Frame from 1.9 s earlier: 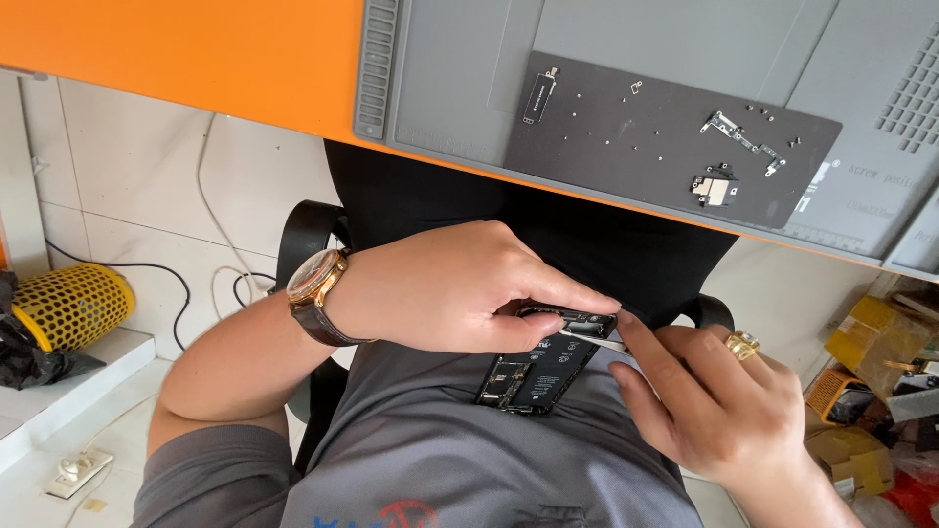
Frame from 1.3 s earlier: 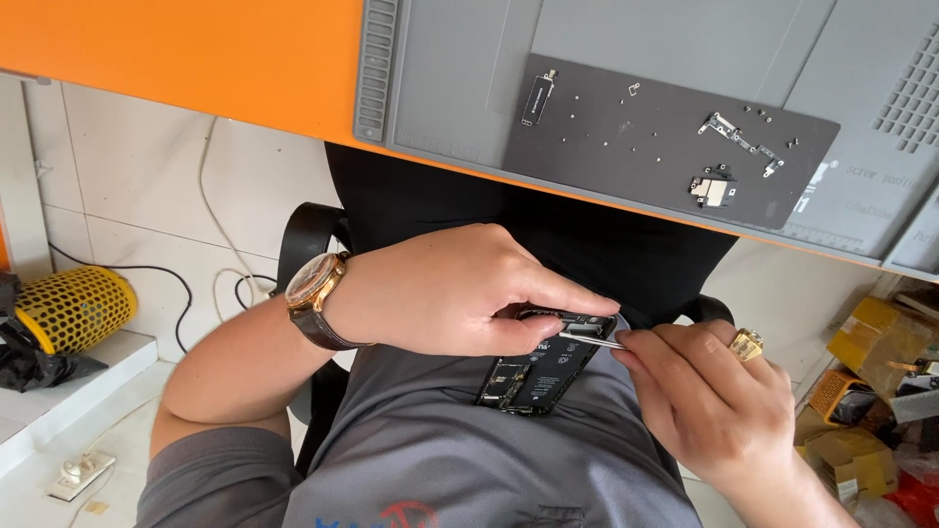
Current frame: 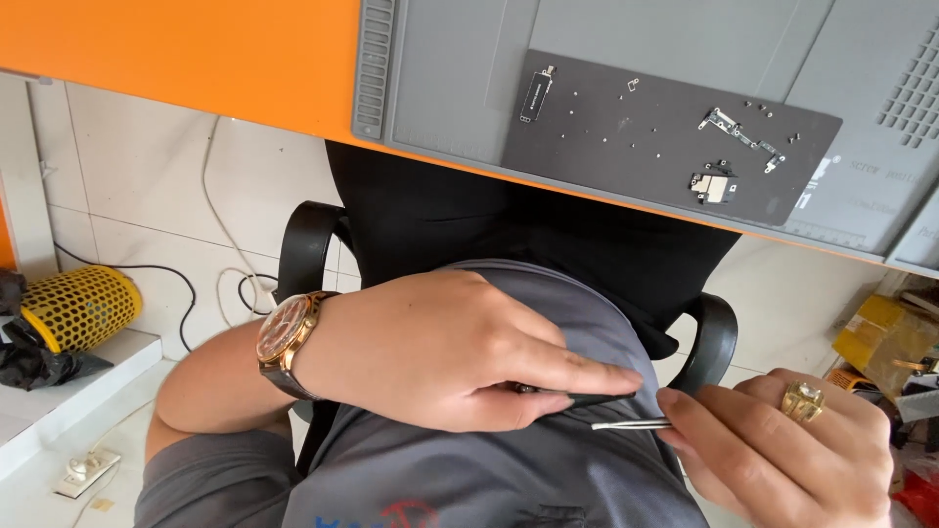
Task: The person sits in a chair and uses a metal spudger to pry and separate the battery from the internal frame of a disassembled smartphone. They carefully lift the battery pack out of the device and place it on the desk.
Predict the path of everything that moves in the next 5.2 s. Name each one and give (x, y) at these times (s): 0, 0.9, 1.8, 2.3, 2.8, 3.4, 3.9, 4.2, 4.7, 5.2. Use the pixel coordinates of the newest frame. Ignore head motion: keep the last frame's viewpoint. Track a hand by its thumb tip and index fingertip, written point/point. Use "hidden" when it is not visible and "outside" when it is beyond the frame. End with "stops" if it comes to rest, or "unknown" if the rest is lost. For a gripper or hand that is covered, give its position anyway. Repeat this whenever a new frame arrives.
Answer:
opened smartphone frame: (572, 400) (547, 367) stops
black L-shaped phone battery: (567, 390) (556, 375) stops
metal tweezers: (648, 425) (608, 356) (601, 350) (596, 344) (600, 342) (622, 354) (613, 350) stops
left hand: (554, 402)/(632, 385) (567, 328)/(631, 317) (564, 313)/(626, 306) (569, 313)/(626, 305) (571, 315)/(629, 306) (574, 314)/(631, 309) (569, 328)/(639, 324) (569, 325)/(635, 314) stops
right hand: (668, 420)/(675, 401) (623, 358)/(635, 354) (610, 357)/(630, 351) (596, 344)/(623, 347) (609, 343)/(623, 345) (611, 345)/(628, 351) (621, 352)/(640, 349) (619, 355)/(635, 339) (611, 354)/(631, 346) (622, 351)/(628, 340)

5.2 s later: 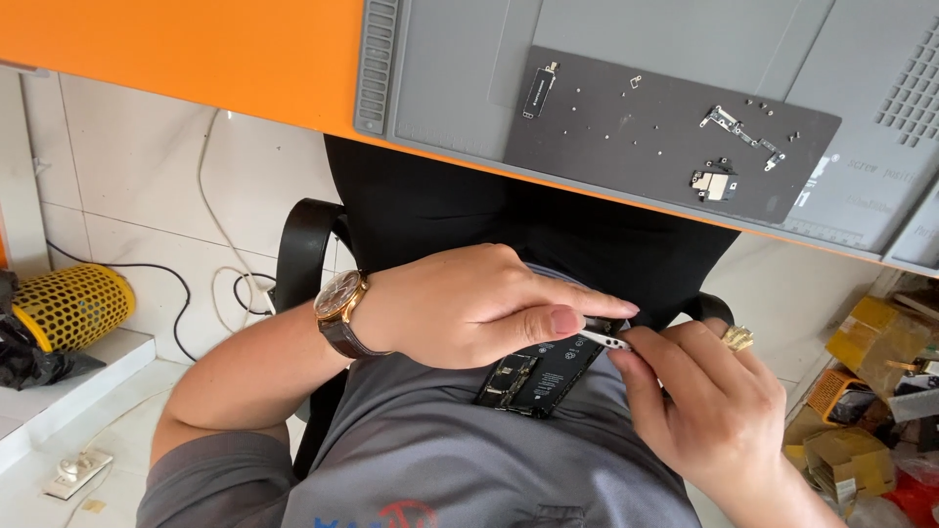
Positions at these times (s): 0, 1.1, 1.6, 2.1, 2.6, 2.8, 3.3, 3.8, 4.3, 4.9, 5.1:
black L-shaped phone battery: (556, 371) (561, 365) (564, 357) (566, 358) (566, 357) (567, 358) (569, 359) (571, 361) stops
metal tweezers: (616, 343) (612, 339) (614, 335) (614, 335) (628, 334) (634, 333) (650, 334) (667, 334) (690, 334) (735, 335) (759, 335)
white adhesive strip: hidden (547, 316) (555, 316) (558, 314) (566, 316) (571, 317) (579, 318) (588, 321) (603, 321) (629, 322) (644, 320)
left hand: (570, 319)/(632, 314) (563, 366)/(626, 310) (564, 391)/(636, 317) (567, 371)/(632, 312) (574, 374)/(640, 321) (578, 375)/(645, 325) (576, 383)/(650, 324) (574, 384)/(645, 326) (580, 385)/(649, 334) (583, 388)/(655, 341) (581, 390)/(656, 340)
right hand: (624, 349)/(629, 338) (627, 343)/(630, 336) (634, 339)/(630, 331) (633, 332)/(638, 335) (653, 337)/(658, 331) (659, 341)/(665, 332) (677, 342)/(679, 328) (695, 347)/(698, 334) (712, 343)/(722, 331) (764, 344)/(764, 333) (790, 344)/(788, 336)

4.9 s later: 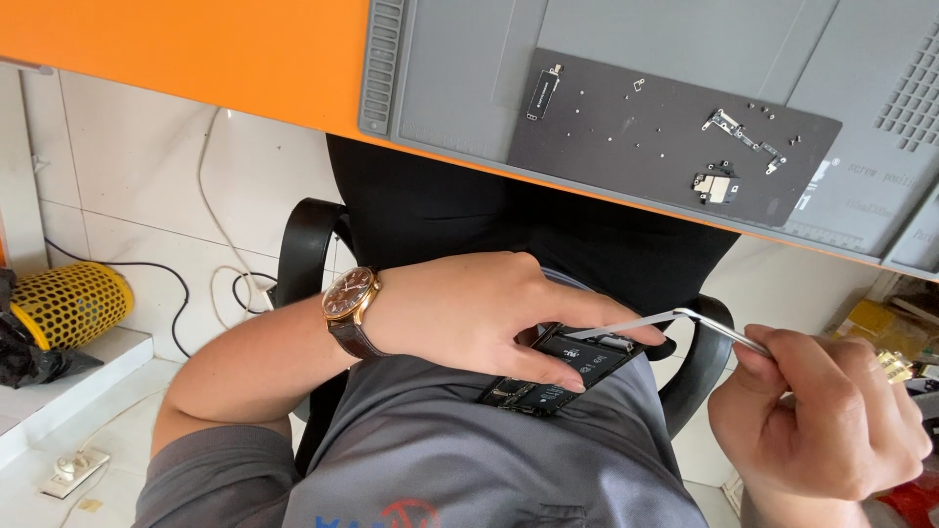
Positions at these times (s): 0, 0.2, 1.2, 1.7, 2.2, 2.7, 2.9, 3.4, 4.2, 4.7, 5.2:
opened smartphone frame: (558, 367) (559, 368) (575, 368) (577, 373) (599, 376) (594, 397) (586, 403) (590, 435) (563, 358) (562, 300) (556, 281)
black L-shaped phone battery: (578, 365) (580, 366) (585, 371) (581, 382) (596, 386) (596, 408) (594, 404) (588, 393) (578, 377) (576, 356) (573, 344)
metal tweezers: (737, 337) (760, 338) (926, 382) (814, 383) (790, 443) (776, 409) (776, 421) (795, 445) (765, 407) (760, 383) (717, 330)
white adhesive strip: (631, 324) (646, 322) hidden hidden hidden outside outside outside (926, 438) (922, 427) (874, 365)
left hand: (585, 390)/(658, 343) (584, 391)/(658, 343) (584, 388)/(664, 278) (561, 363)/(654, 335) (570, 381)/(694, 346) (551, 418)/(687, 384) (539, 430)/(678, 400) (502, 493)/(639, 486) (497, 390)/(645, 344) (514, 299)/(629, 246) (510, 301)/(605, 210)
right hand: (766, 347)/(765, 336) (792, 347)/(790, 339) (804, 375)/(789, 342) (779, 385)/(759, 347) (797, 467)/(796, 429) (779, 423)/(752, 401) (786, 432)/(754, 414) (812, 463)/(768, 438) (779, 412)/(753, 391) (769, 384)/(755, 362) (741, 337)/(711, 317)

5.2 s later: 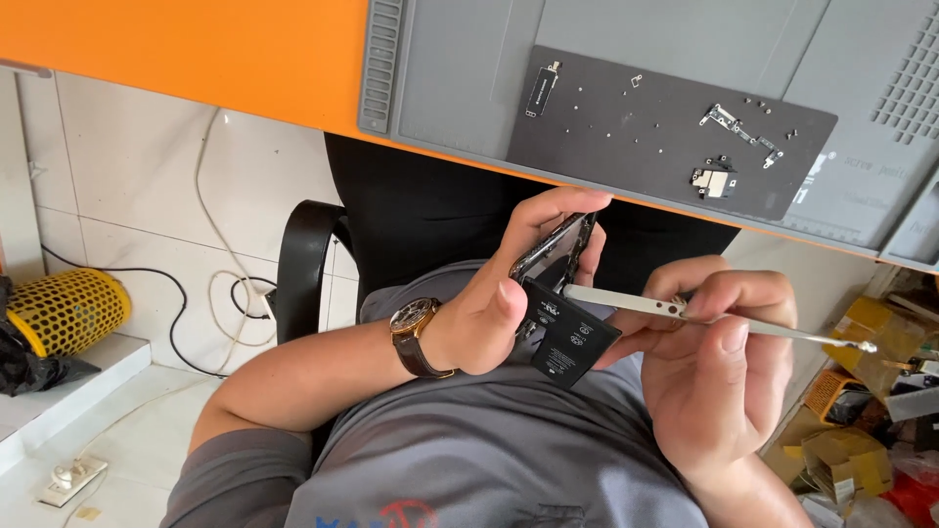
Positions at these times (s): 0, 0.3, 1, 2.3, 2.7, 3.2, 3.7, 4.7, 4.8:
opened smartphone frame: (552, 271) (550, 264) (437, 149) (424, 42) stops
black L-shaped phone battery: (569, 334) (568, 322) (781, 359) (572, 184) (582, 229) (576, 236) (567, 260) (580, 283) (582, 278)
metal tweezers: (712, 317) (688, 322) (878, 330) (702, 304) (733, 281) (648, 243) (643, 258) (676, 265) (683, 259)
white adhesive strip: (866, 346) (806, 338) hidden hidden (711, 262) (618, 224) (609, 247) (640, 261) (644, 254)
left hand: (505, 289)/(599, 201) (510, 272)/(592, 187) (334, 86)/(453, 31) (550, 242)/(612, 165) (595, 255)/(622, 209) (599, 252)/(625, 211) (583, 267)/(584, 264) (592, 288)/(614, 281) (593, 283)/(626, 275)
right hand: (735, 322)/(706, 305) (592, 327)/(651, 311) (868, 359)/(890, 363) (684, 313)/(689, 279) (734, 297)/(707, 250) (680, 254)/(649, 216) (667, 255)/(660, 236) (696, 265)/(696, 254) (701, 259)/(699, 250)

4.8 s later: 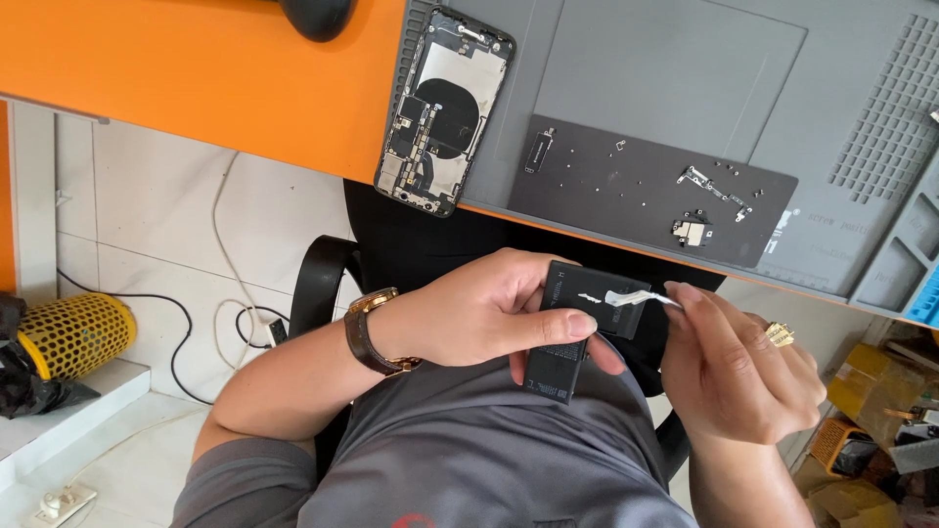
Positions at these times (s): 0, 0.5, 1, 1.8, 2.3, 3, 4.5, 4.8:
black L-shaped phone battery: (580, 318) (559, 326) (554, 352) (559, 353) (559, 360) (591, 355) (739, 377) (620, 13)
metal tweezers: (672, 304) (755, 304) (626, 347) (668, 343) (615, 345) (678, 367) (838, 410) outside
white adhesive strip: (637, 298) (741, 296) (580, 342) (645, 340) (570, 349) (652, 362) (784, 397) outside
left hand: (589, 323)/(620, 316) (570, 331)/(569, 335) (570, 364)/(571, 367) (570, 365)/(571, 370) (575, 376)/(570, 382) (579, 379)/(581, 343) (723, 415)/(765, 344) (553, 64)/(562, 60)
right hand: (688, 304)/(686, 296) (748, 299)/(766, 295) (622, 344)/(627, 329) (684, 339)/(665, 313) (634, 343)/(635, 323) (599, 376)/(606, 332) (784, 391)/(767, 344) outside

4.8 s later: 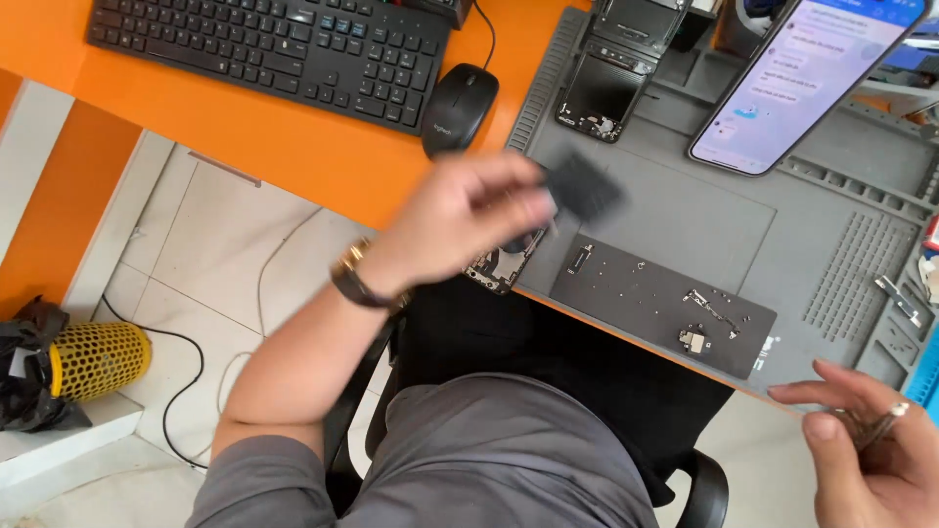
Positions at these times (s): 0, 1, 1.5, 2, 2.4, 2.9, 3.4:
metal tweezers: (876, 431) (747, 401) (730, 397) (709, 404) (703, 424) (694, 451) (684, 481)
white adhesive strip: (899, 409) (727, 372) (708, 370) (686, 374) (630, 394) (516, 434) hidden
right hand: (815, 405)/(824, 372) (702, 384)/(691, 364) (690, 383)/(678, 362) (689, 403)/(656, 376) (562, 413)/(541, 444) (538, 465)/(525, 505) (689, 480)/(649, 491)

